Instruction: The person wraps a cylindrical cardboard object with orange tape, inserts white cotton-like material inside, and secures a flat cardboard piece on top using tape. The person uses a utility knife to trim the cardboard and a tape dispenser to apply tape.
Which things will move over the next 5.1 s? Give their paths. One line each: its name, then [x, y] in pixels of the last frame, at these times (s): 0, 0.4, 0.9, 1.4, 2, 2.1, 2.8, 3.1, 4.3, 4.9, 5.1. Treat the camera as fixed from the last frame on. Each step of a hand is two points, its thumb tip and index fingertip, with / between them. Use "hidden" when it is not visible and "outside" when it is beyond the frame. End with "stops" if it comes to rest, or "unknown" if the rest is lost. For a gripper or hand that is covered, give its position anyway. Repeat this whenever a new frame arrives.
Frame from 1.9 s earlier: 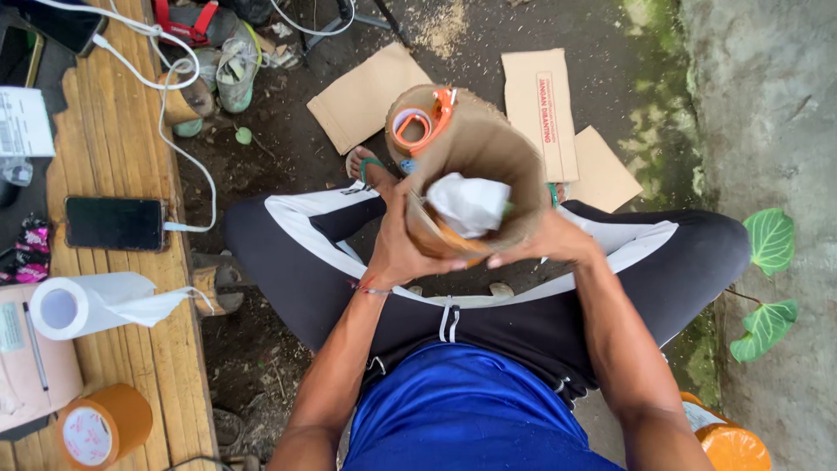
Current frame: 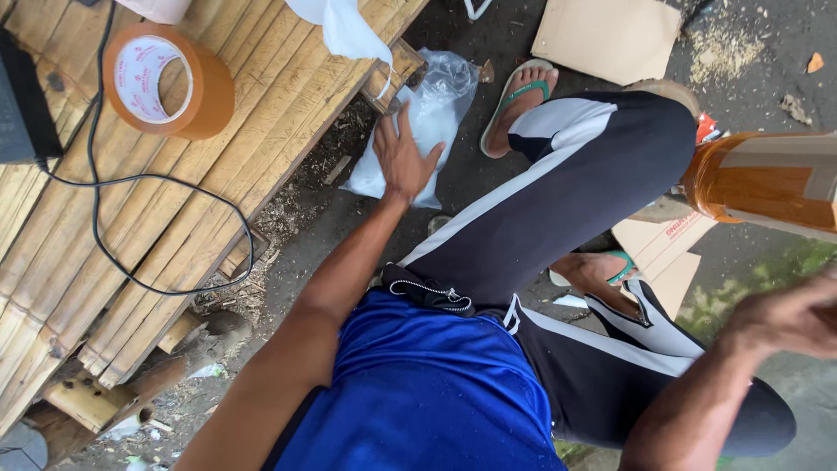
cardboard tube with orange tape: [772, 181] [772, 181] [772, 181] [772, 181] [772, 181] [772, 181] [772, 181] [772, 181] [772, 181] [824, 220] [793, 238]
clear plastic bag of stuffing: [421, 128] [438, 139] [414, 166] [416, 198] [479, 168] [497, 168] [404, 231] [507, 219] [507, 219] [507, 219] hidden
wad of white cotton stuffing: hidden hidden hidden hidden [565, 229] [557, 226] [503, 206] outside [795, 250] [747, 218] outside
left hand: [431, 150]/[402, 114] [411, 185]/[389, 137] [422, 217]/[381, 155] [397, 201]/[394, 186] [462, 199]/[450, 130] [474, 206]/[463, 122] [413, 203]/[402, 180] [510, 233]/[497, 141] outside [795, 233]/[791, 212] outside

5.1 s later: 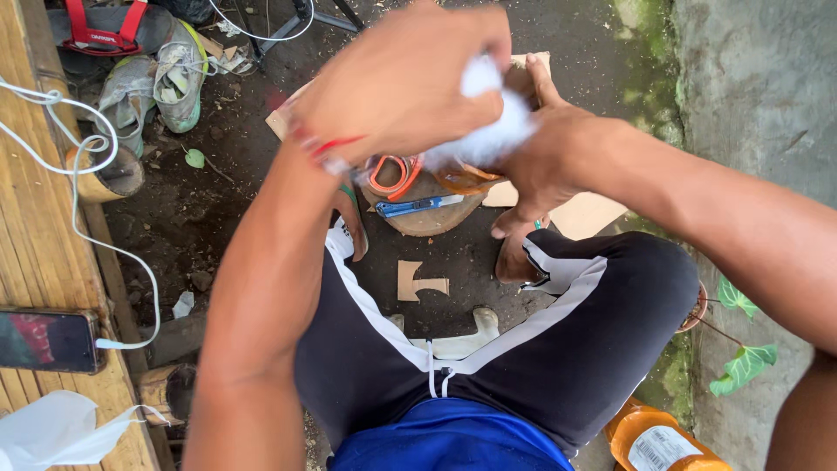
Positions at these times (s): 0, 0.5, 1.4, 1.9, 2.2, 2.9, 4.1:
cardboard tube with orange tape: [487, 150] [490, 168] stops
wad of white cotton stuffing: [487, 120] [475, 74] [343, 24] [491, 43] [311, 9] [494, 96] [490, 166]
left hand: [473, 108]/[476, 69] [462, 47]/[448, 32] [343, 3]/outside [456, 63]/[464, 50] outside/[333, 6] [451, 87]/[455, 60] [482, 174]/[501, 152]
right hand: [506, 234]/[488, 171] [499, 109]/[488, 67] [499, 147]/[465, 114] [473, 130]/[483, 93] [512, 141]/[511, 131] [539, 98]/[536, 75] [568, 159]/[560, 143]

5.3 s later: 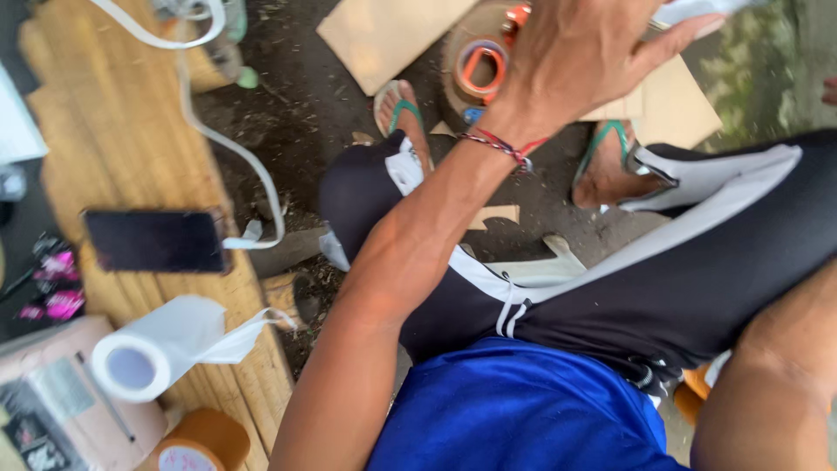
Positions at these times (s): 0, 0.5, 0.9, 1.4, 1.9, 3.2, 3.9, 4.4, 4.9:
plain cardboard sheet: [675, 107] [675, 107] [675, 107] [675, 107] [675, 107] hidden outside outside outside

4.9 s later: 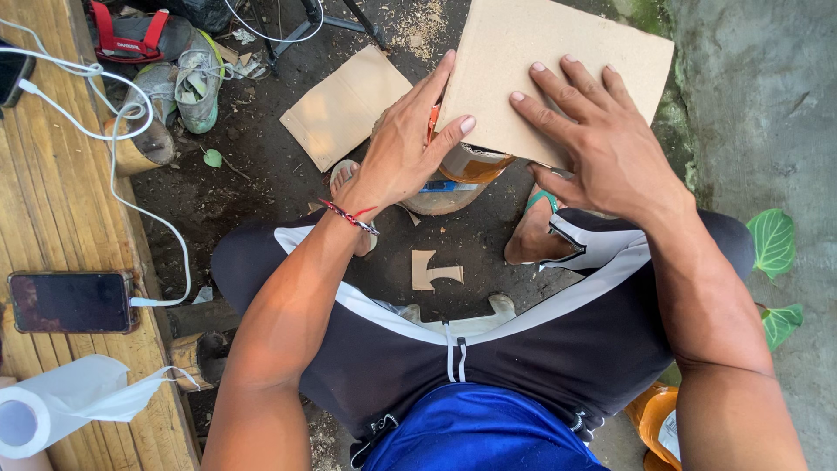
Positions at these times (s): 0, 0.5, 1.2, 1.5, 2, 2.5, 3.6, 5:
cardboard tube with orange tape: [473, 164] [473, 164] [473, 164] [531, 145] [605, 130] [555, 109] [535, 169] [535, 169]
plain cardboard sheet: [549, 81] [554, 83] [612, 80] [620, 103] [694, 134] [663, 146] [497, 151] [486, 160]
blue utility knife: [445, 187] [445, 187] [445, 187] [445, 187] [445, 187] [445, 187] [421, 183] [496, 182]
left hand: [471, 120]/[446, 52] [471, 118]/[448, 50] [455, 104]/[429, 27] [519, 185]/[507, 123] [546, 123]/[546, 107] [531, 108]/[528, 98] [419, 202]/[417, 188] [488, 197]/[483, 212]
right hand: [538, 172]/[517, 93] [539, 161]/[539, 102] [678, 88]/[676, 111] [703, 100]/[693, 128] [769, 122]/[772, 142] [719, 143]/[725, 155] [528, 150]/[548, 152] [518, 172]/[517, 153]

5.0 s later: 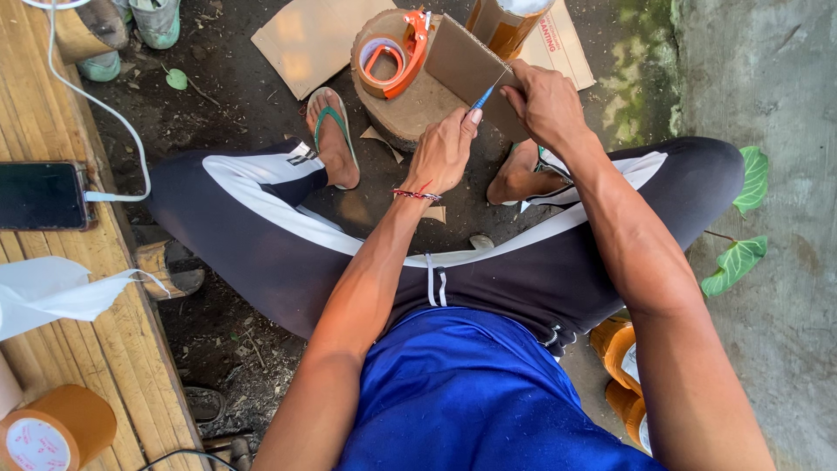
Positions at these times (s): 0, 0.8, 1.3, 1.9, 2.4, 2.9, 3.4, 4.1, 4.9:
plain cardboard sheet: [473, 73] [473, 78] [467, 77] [467, 77] [470, 61] [472, 54] [469, 69] [452, 53] [449, 55]
blue utility knife: [483, 98] [480, 98] [477, 100] [471, 108] [465, 95] [460, 87] [458, 117] [465, 121] [412, 55]
orange tape dispenser: [391, 60] [391, 60] [391, 60] [391, 60] [391, 60] [391, 60] [391, 60] [391, 60] [381, 30]
left hand: [473, 111]/[468, 132] [481, 109]/[467, 136] [480, 110]/[464, 139] [473, 118]/[459, 144] [465, 101]/[459, 122] [455, 91]/[452, 106] [459, 120]/[450, 141] [460, 132]/[447, 142] [383, 78]/[384, 60]
right hand: [504, 89]/[504, 69] [513, 103]/[531, 105] [508, 108]/[517, 103] [508, 107]/[518, 105] [496, 78]/[513, 78] [490, 74]/[508, 71] [507, 92]/[521, 94] [619, 92]/[694, 31] [431, 112]/[443, 47]

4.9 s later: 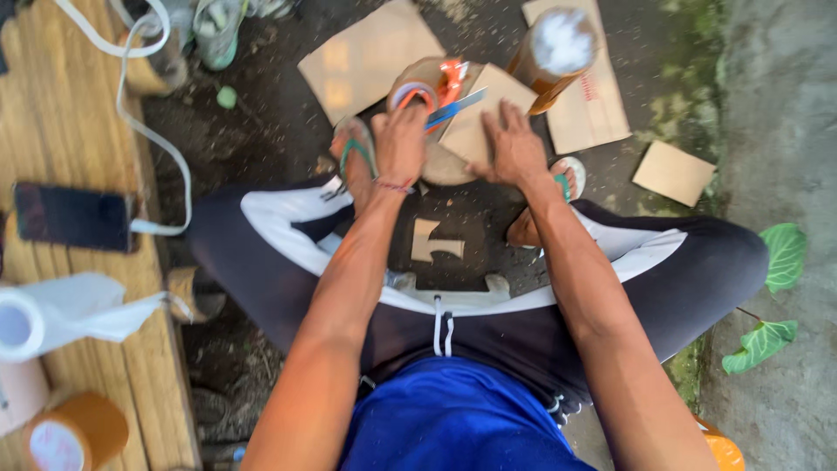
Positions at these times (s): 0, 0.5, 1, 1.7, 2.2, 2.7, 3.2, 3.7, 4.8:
cardboard tube with orange tape: [556, 55] [558, 56] [563, 34] [437, 49] [437, 32] [423, 31] [417, 101] stops
plain cardboard sheet: [487, 115] [488, 128] [488, 128] [488, 128] [488, 128] [519, 112] [476, 2] [463, 39] [472, 96]
blue utility knife: [451, 110] [360, 60] [368, 62] [385, 66] [404, 80] [394, 64] [362, 64] [369, 12] [372, 20]
orange tape dispenser: [424, 94] [370, 81] [385, 167] stops
left hand: [421, 131]/[424, 115] [378, 84]/[358, 73] outside/[436, 9] [417, 104]/[395, 63] [439, 92]/[411, 90] [428, 101]/[403, 85] [408, 76]/[401, 70] [421, 45]/[399, 51] [425, 57]/[410, 21]
right hand: [463, 165]/[482, 106] [567, 73]/[566, 71] [602, 53]/[583, 35] [477, 77]/[462, 65] [491, 85]/[540, 10] [560, 90]/[560, 94] [526, 73]/[531, 70] [486, 112]/[538, 44] [514, 119]/[533, 70]

